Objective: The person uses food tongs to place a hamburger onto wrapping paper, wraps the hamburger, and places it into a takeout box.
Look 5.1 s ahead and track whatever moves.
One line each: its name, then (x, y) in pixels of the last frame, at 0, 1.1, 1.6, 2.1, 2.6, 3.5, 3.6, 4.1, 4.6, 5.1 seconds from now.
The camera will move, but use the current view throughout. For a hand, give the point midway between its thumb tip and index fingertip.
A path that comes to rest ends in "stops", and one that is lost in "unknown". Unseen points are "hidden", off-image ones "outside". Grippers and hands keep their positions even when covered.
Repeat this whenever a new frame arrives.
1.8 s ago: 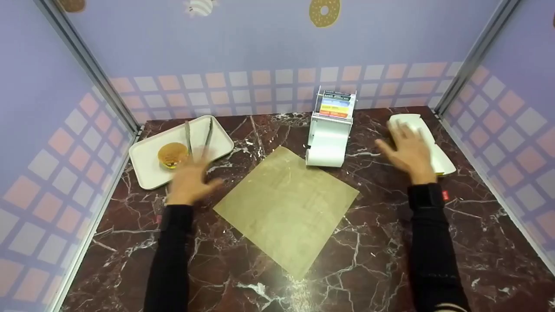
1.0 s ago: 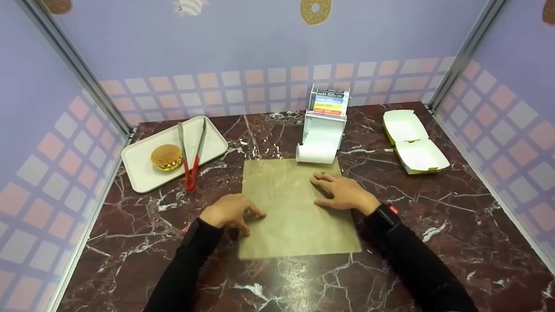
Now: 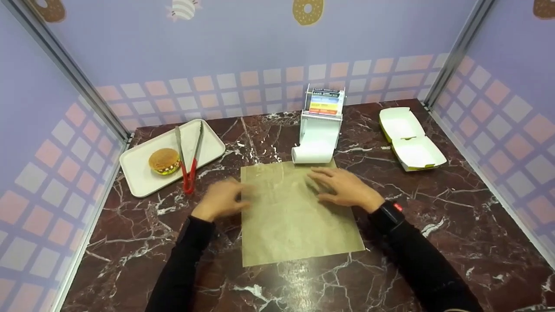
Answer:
red-handled metal tongs: (188, 159) (188, 157) (197, 141) (288, 147) (291, 143) (330, 150) (348, 146) (350, 155) (355, 151) (337, 154)
white rectangular tray: (172, 156) (172, 156) (172, 156) (172, 156) (172, 156) (172, 156) (172, 156) (172, 156) (173, 156) (183, 159)
hamburger: (165, 161) (165, 161) (165, 161) (165, 161) (165, 161) (165, 161) (165, 161) (165, 161) (165, 161) (181, 164)
left hand: (248, 187) (185, 171) (195, 159) (269, 174) (278, 176) (296, 195) (278, 197) (249, 205) (146, 182) (170, 200)
right hand: (309, 182) (315, 170) (317, 162) (300, 149) (309, 140) (324, 137) (341, 132) (347, 153) (349, 149) (331, 141)

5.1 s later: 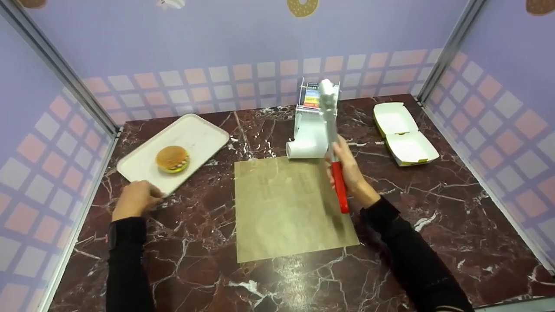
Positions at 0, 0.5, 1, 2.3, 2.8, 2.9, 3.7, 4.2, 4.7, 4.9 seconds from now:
red-handled metal tongs: (334, 149) (261, 166) (237, 183) (242, 178) (252, 174) (255, 174) (329, 174) (338, 205) (342, 202) (342, 188)
white rectangular tray: (174, 154) (188, 163) stops
hamburger: (173, 159) (194, 166) (199, 168) (201, 165) (210, 159) (212, 156) (278, 146) (284, 185) stops
left hand: (162, 196) (194, 206) (201, 209) stops
right hand: (326, 136) (248, 157) (220, 167) (226, 169) (237, 164) (240, 163) (314, 163) (322, 193) (326, 187) (327, 172)

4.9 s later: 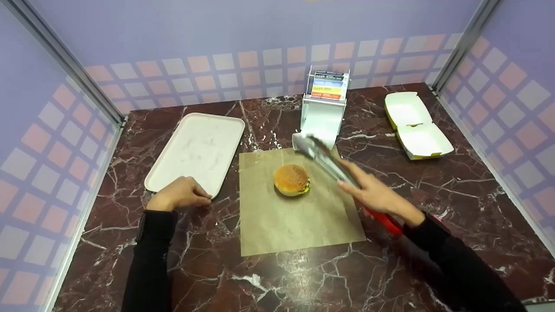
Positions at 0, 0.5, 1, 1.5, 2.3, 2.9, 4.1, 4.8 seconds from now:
red-handled metal tongs: (349, 183) (373, 112) (364, 118) (305, 154) (211, 124) (182, 146) (186, 155) (164, 147)
left hand: (207, 199) (207, 199) (227, 155) (271, 176) (200, 145) (161, 163) (172, 184) (208, 191)
right hand: (334, 166) (360, 107) (356, 114) (298, 157) (319, 146) (318, 173) (328, 175) (329, 174)

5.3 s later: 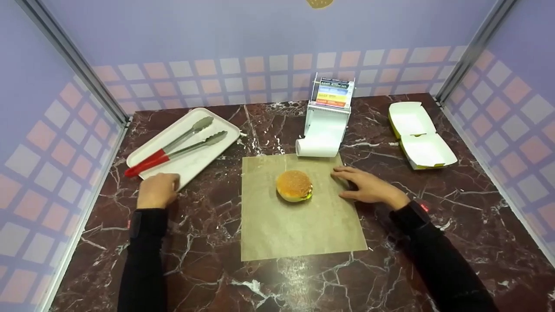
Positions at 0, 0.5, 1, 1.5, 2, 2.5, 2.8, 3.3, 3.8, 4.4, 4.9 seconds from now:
brown wrapping paper: (299, 205) (299, 205) (299, 205) (299, 205) (299, 212) (298, 212) (298, 212) (298, 211) (299, 211) (310, 216) (311, 217)
left hand: (171, 190) (201, 177) (248, 191) (243, 171) (251, 177) (250, 179) (246, 171) (244, 160) (265, 164) (295, 191) (304, 197)

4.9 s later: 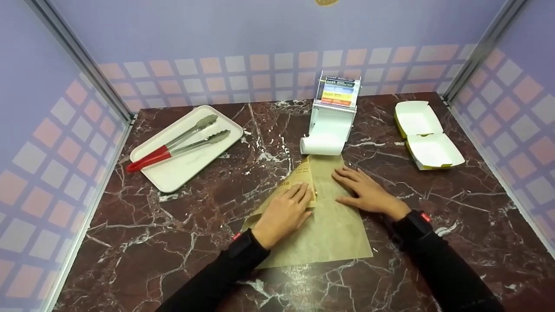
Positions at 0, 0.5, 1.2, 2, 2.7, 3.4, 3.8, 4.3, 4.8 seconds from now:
brown wrapping paper: (316, 217) (315, 217) (315, 216) (301, 207) (296, 204) (296, 205) (296, 205) (292, 209) (293, 211)
left hand: (309, 197) (307, 195) (307, 197) (297, 201) (295, 201) (290, 194) stops

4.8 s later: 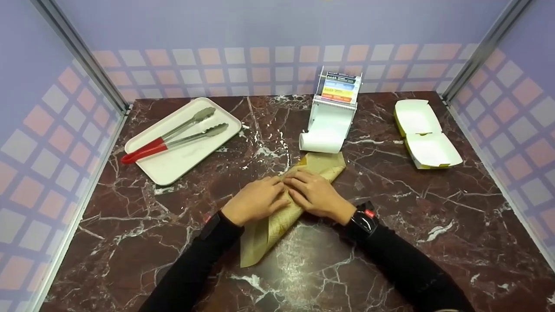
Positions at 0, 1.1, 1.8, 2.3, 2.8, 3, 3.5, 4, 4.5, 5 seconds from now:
brown wrapping paper: (290, 207) (296, 207) (296, 206) (302, 202) (306, 197) stops
left hand: (286, 191) (297, 201) (297, 192) (301, 191) (303, 193) stops
right hand: (284, 183) (285, 185) (287, 178) (294, 173) (301, 168) (303, 167) (320, 159) (331, 163) (305, 176) (309, 178)

